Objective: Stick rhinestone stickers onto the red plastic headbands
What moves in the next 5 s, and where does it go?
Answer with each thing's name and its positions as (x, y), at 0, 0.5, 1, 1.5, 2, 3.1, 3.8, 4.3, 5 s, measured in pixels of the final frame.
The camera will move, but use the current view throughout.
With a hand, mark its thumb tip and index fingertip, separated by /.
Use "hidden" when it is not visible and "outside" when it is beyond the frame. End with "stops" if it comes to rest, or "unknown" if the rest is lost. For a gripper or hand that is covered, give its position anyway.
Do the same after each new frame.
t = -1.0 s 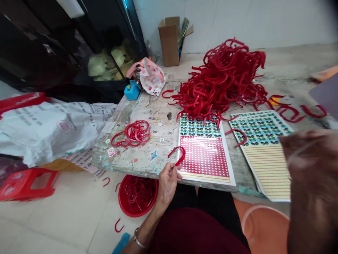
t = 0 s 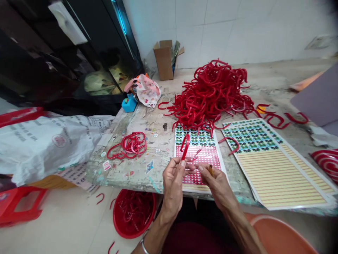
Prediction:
red plastic headband: (187, 141) (183, 143) (188, 146) (190, 155) (190, 156) (193, 158) stops
red dotted rhinestone sticker strip: (195, 156) (194, 158) (200, 160) (201, 154) (198, 155) (199, 154) (202, 156) (210, 149) (207, 151)
left hand: (185, 163)/(187, 161) (183, 163)/(184, 163) (188, 166)/(189, 165) (192, 169)/(194, 169) (195, 170)/(195, 170) (195, 168)/(197, 173) stops
right hand: (201, 167)/(197, 170) (201, 166)/(203, 161) (201, 162)/(204, 165) (199, 160)/(200, 163) (197, 161)/(199, 165) (196, 162)/(198, 165) (201, 159)/(198, 163) (202, 159)/(199, 164) (200, 159)/(196, 160)

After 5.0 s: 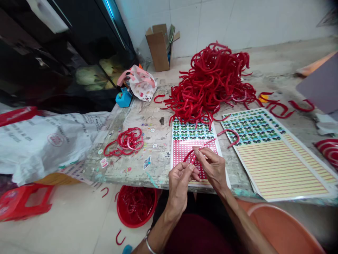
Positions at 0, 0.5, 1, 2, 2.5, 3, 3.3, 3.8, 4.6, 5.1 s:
red plastic headband: (190, 153) (191, 153) (194, 158) (195, 162) (196, 166) (198, 160) (196, 158) (198, 161) (200, 163) (202, 162)
red dotted rhinestone sticker strip: (204, 145) (199, 148) (200, 147) (197, 154) (198, 159) (198, 161) (195, 162) (197, 165) (200, 165) (199, 167)
left hand: (193, 165)/(195, 169) (194, 168)/(196, 172) (197, 166)/(204, 168) (199, 173)/(202, 177) (201, 178)/(207, 177) (199, 176)/(203, 170) (197, 175)/(198, 166) (197, 175)/(199, 163) (198, 173)/(203, 167) (203, 174)/(203, 164)
right hand: (197, 153)/(193, 155) (198, 153)/(198, 146) (197, 162)/(196, 155) (196, 167)/(194, 154) (197, 168)/(194, 158) (195, 171)/(193, 154) (193, 172)/(194, 150) (202, 161)/(203, 163) (204, 161)/(205, 162) (207, 167)/(207, 166)

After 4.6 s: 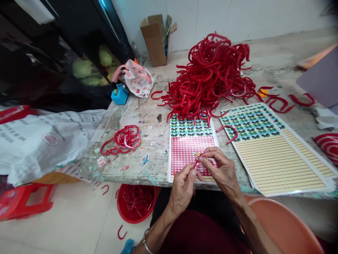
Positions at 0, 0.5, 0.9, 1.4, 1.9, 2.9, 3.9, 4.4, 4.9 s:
red plastic headband: (198, 161) (199, 160) (198, 159) (197, 160) (198, 165) (146, 144) (148, 149) stops
red plastic headband: (234, 129) (234, 129) (234, 129) (234, 129) (234, 129) (228, 128) (207, 133) (201, 134) (176, 145)
red dotted rhinestone sticker strip: (198, 162) (197, 165) (197, 164) (197, 162) (199, 164) (145, 143) hidden hidden hidden
left hand: (196, 171)/(201, 165) (201, 172)/(201, 161) (200, 173)/(199, 161) (196, 169)/(200, 166) (184, 168)/(196, 166) (149, 148)/(147, 141) (201, 157)/(201, 153) (200, 162)/(205, 161) (175, 160)/(178, 162)
right hand: (202, 159)/(203, 160) (204, 165)/(205, 164) (204, 158)/(205, 159) (203, 158)/(209, 144) (192, 170)/(195, 154) (223, 134)/(225, 130) (215, 140)/(215, 138) (207, 141)/(206, 140) (200, 157)/(200, 157)

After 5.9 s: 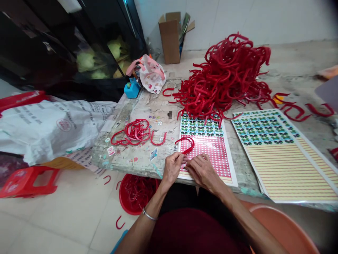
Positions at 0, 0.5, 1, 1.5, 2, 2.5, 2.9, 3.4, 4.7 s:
red plastic headband: (190, 140) (191, 140) (190, 139) (221, 122) (208, 107) (214, 123) (210, 143) stops
small yellow-handled knife: (195, 162) (188, 166) outside (226, 146) (220, 142) hidden hidden hidden hidden
red dotted rhinestone sticker strip: hidden hidden (321, 158) (210, 149) (207, 137) (226, 146) (218, 144) stops
left hand: (185, 155)/(187, 157) (185, 155)/(187, 157) (185, 154)/(187, 157) (204, 143)/(209, 145) (196, 134)/(201, 134) (202, 148)/(208, 148) (207, 156)/(211, 161) (209, 156)/(212, 161) (211, 157)/(213, 160)
right hand: (189, 168)/(188, 169) (186, 168)/(187, 167) outside (214, 149)/(218, 148) (223, 143)/(223, 140) (219, 147)/(219, 148) (214, 150)/(209, 148) (212, 151)/(210, 150) (212, 151)/(211, 155)

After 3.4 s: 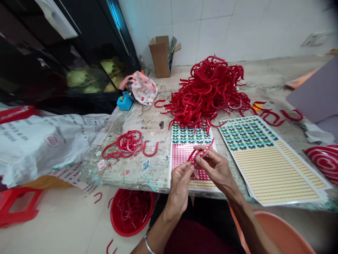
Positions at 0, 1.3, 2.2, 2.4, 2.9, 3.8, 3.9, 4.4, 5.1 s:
red plastic headband: (194, 152) (195, 153) (194, 154) (194, 154) (193, 156) (195, 157) (195, 157) (198, 160) (199, 162)
red dotted rhinestone sticker strip: (205, 151) (204, 152) (204, 154) (229, 166) (214, 151) (215, 147) (217, 148) (208, 154) (212, 159)
left hand: (195, 165)/(198, 169) (197, 166)/(199, 168) (193, 162)/(197, 169) (194, 163)/(199, 169) (194, 164)/(199, 169) (195, 168)/(200, 175) (196, 167)/(200, 175) (201, 168)/(206, 175) (201, 171)/(206, 179)
right hand: (198, 159)/(196, 159) (198, 160)/(198, 164) (200, 159)/(197, 161) (202, 159)/(196, 158) (200, 158)/(197, 156) (205, 155)/(203, 156) (203, 158)/(201, 158) (203, 159)/(200, 160) (208, 162)/(204, 162)

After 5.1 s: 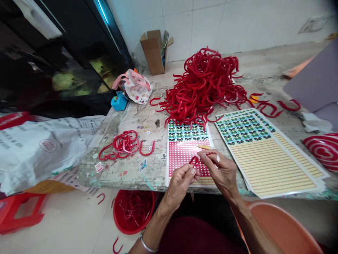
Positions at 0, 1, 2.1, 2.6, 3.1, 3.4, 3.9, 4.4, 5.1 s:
red plastic headband: (194, 159) (193, 161) (196, 163) (196, 167) (195, 173) (185, 166) (148, 150) (146, 153) (146, 153)
red plastic headband: (215, 121) (215, 121) (215, 121) (215, 121) (215, 121) (215, 121) (215, 121) (208, 120) (199, 128)
red dotted rhinestone sticker strip: (207, 155) (199, 158) (197, 163) (196, 169) (195, 175) (185, 166) (148, 148) hidden hidden
left hand: (196, 168)/(201, 176) (196, 170)/(201, 177) (196, 177)/(200, 174) (195, 181)/(198, 181) (193, 186)/(198, 186) (184, 178)/(187, 177) (147, 159)/(147, 150) (163, 168)/(165, 162) (190, 156)/(195, 149)
right hand: (203, 158)/(199, 159) (196, 164)/(192, 159) (193, 174)/(193, 153) (195, 171)/(193, 153) (197, 162)/(193, 158) (200, 156)/(195, 152) (207, 143)/(204, 142) (203, 122)/(206, 124) (197, 139)/(199, 145)

